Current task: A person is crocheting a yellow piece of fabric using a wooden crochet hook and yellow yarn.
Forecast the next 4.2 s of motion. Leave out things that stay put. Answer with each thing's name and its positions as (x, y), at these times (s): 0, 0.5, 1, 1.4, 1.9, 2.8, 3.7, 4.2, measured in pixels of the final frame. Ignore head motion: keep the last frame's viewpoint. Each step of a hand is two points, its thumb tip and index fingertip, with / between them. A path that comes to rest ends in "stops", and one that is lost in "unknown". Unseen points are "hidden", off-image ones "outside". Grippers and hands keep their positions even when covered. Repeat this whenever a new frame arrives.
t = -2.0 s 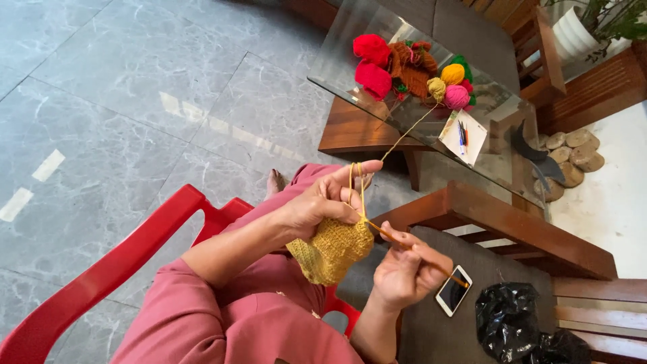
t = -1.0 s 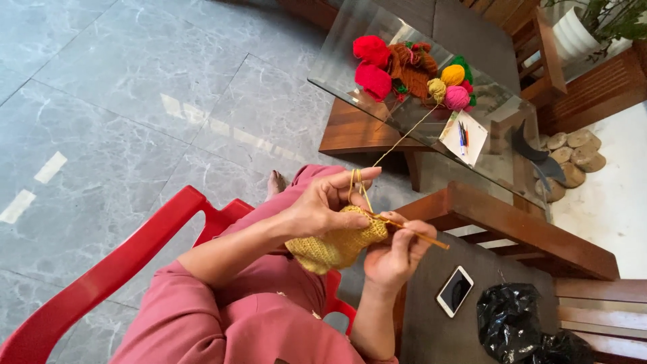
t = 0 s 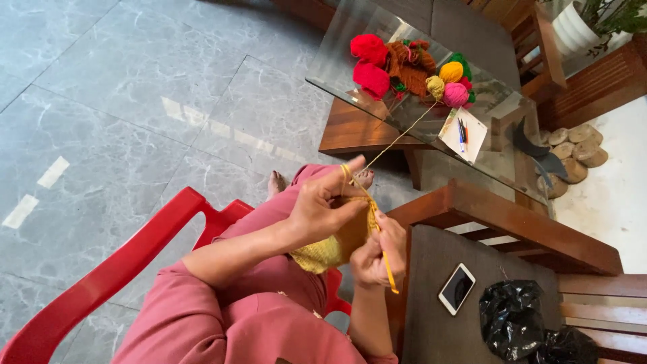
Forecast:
yellow crocheted fabric: (332, 246) (336, 237) (330, 245) (338, 248) (333, 250) (332, 245) (346, 247) (346, 250)
wooden crochet hook: (384, 251) (389, 249) (413, 244) (413, 246) (382, 232) (415, 244) (422, 245) (414, 239)
left hand: (365, 205)/(364, 157) (366, 217)/(365, 160) (361, 209)/(367, 158) (366, 215)/(369, 168) (368, 217)/(369, 163) (362, 213)/(373, 175) (363, 188)/(356, 162) (369, 240)/(378, 161)
right hand: (381, 232)/(379, 227) (377, 228)/(384, 229) (411, 241)/(414, 241) (406, 237)/(410, 241) (374, 224)/(379, 226) (414, 244)/(416, 243) (417, 243)/(418, 242) (408, 238)/(412, 237)

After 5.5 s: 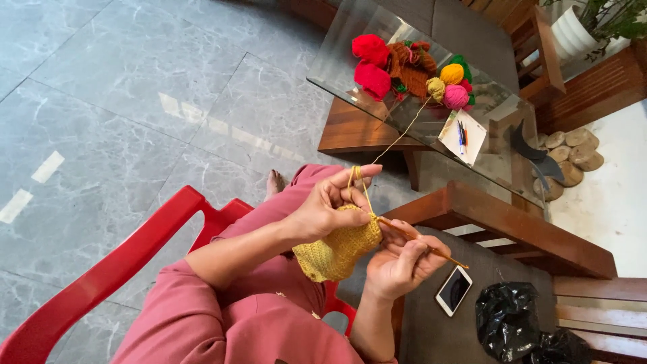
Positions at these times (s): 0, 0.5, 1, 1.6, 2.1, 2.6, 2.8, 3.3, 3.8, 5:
yellow crocheted fabric: (337, 249) (341, 246) (336, 242) (352, 237) (341, 233) (328, 251) (328, 246) (329, 245) (328, 249) (354, 238)
wooden crochet hook: (421, 243) (387, 234) (410, 245) (398, 242) (407, 250) (417, 243) (418, 234) (417, 233) (410, 226) (392, 234)
left hand: (370, 222)/(377, 166) (377, 222)/(377, 172) (365, 211)/(371, 172) (374, 219)/(376, 166) (361, 211)/(368, 171) (354, 222)/(378, 205) (358, 223)/(377, 200) (360, 219)/(380, 195) (364, 222)/(376, 192) (376, 225)/(376, 165)
right hand: (423, 243)/(425, 242) (380, 229)/(388, 233) (408, 241)/(410, 238) (397, 239)/(400, 239) (406, 245)/(409, 245) (410, 241)/(417, 242) (418, 232)/(420, 231) (417, 231)/(419, 231) (413, 226)/(415, 225) (387, 225)/(390, 231)

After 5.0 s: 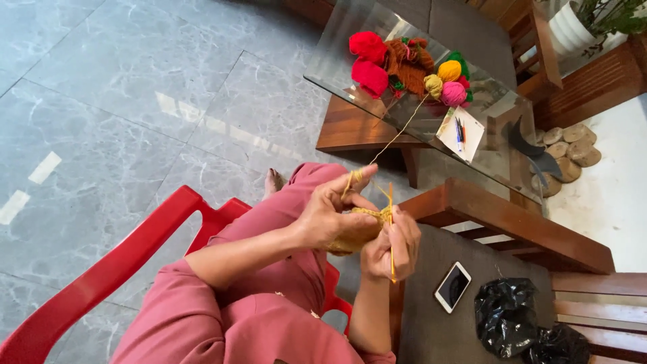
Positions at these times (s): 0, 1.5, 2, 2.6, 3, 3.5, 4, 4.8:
yellow crocheted fabric: (354, 237) (340, 237) (349, 229) (328, 242) (341, 238) (347, 241) (352, 241) (335, 248)
wooden crochet hook: (391, 233) (422, 233) (390, 245) (410, 242) (404, 222) (419, 226) (389, 231) (427, 238)
left hand: (376, 224)/(375, 164) (369, 211)/(377, 176) (370, 206)/(373, 170) (366, 207)/(372, 174) (376, 220)/(380, 184) (350, 214)/(369, 192) (382, 224)/(384, 177) (371, 214)/(379, 182)
right hand: (387, 224)/(390, 229) (420, 230)/(422, 229) (383, 229)/(393, 232) (413, 240)/(416, 240) (402, 217)/(403, 220) (418, 225)/(419, 226) (381, 223)/(392, 231) (427, 234)/(430, 237)

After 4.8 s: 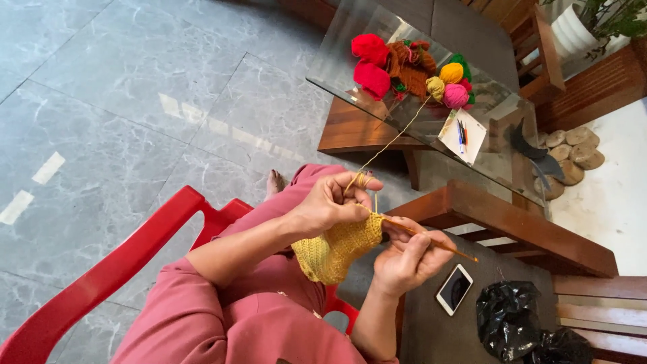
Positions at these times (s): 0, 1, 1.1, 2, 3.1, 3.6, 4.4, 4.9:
yellow crocheted fabric: (336, 249) (350, 253) (348, 253) (332, 247) (347, 249) (366, 273) (354, 258) (368, 231)
wooden crochet hook: (428, 239) (421, 232) (421, 230) (419, 243) (411, 224) (435, 243) (420, 231) (409, 246)
left hand: (372, 214)/(380, 183) (361, 198)/(353, 210) (357, 194)/(355, 212) (368, 215)/(379, 183) (365, 213)/(374, 198) (357, 194)/(351, 208) (361, 216)/(384, 189) (382, 233)/(386, 190)
right hand: (427, 235)/(431, 237) (423, 230)/(427, 230) (419, 228)/(427, 228) (416, 239)/(419, 239) (413, 223)/(418, 226) (435, 244)/(444, 240) (420, 230)/(426, 230) (409, 235)/(407, 227)

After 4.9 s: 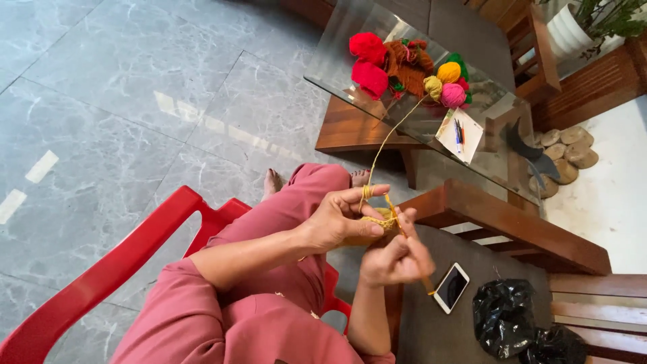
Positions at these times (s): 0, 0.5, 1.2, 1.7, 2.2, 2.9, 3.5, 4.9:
yellow crocheted fabric: (368, 231) (342, 247) (347, 243) (358, 223) (336, 244) (345, 240) stops
wooden crochet hook: (409, 246) (425, 226) (401, 255) (381, 229) (407, 250) (404, 224) (417, 229) (421, 226)
left hand: (382, 232)/(386, 189) (371, 221)/(382, 189) (372, 211)/(376, 185) (374, 213)/(375, 178) (362, 209)/(374, 187) (375, 228)/(380, 202) (359, 192)/(371, 173) (355, 194)/(359, 200)
right hand: (409, 235)/(407, 226) (426, 226)/(428, 226) (390, 236)/(399, 240) (374, 222)/(384, 227) (399, 244)/(402, 238) (402, 221)/(408, 224) (422, 230)/(422, 229) (422, 225)/(432, 223)

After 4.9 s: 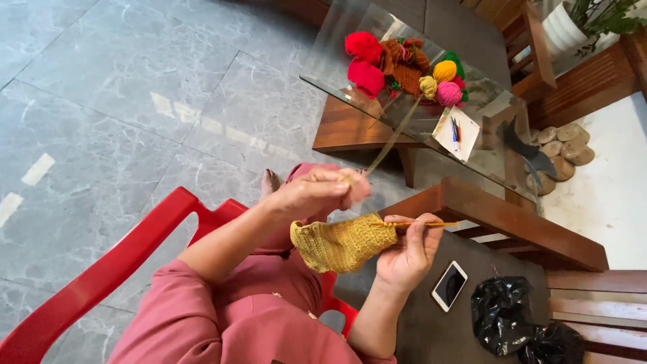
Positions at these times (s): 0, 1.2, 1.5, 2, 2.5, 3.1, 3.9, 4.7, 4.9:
yellow crocheted fabric: (343, 244) (327, 247) (334, 248) (340, 238) (324, 239) (335, 246) (342, 246) (334, 247) (334, 247)
wooden crochet hook: (417, 224) (413, 241) (416, 237) (388, 226) (413, 242) (397, 224) (408, 231) (412, 225) (416, 230)
left hand: (350, 193)/(354, 199) (365, 209)/(375, 172) (368, 217)/(377, 179) (371, 203)/(368, 167) (358, 211)/(363, 190) (372, 217)/(369, 162) (358, 203)/(369, 169) (361, 215)/(371, 163) (360, 214)/(370, 168)
right hand: (418, 224)/(428, 221) (415, 237)/(418, 240) (414, 233)/(415, 235) (384, 219)/(391, 221) (413, 239)/(416, 240) (396, 221)/(402, 227) (412, 229)/(417, 234) (419, 224)/(420, 226) (418, 226)/(419, 229)

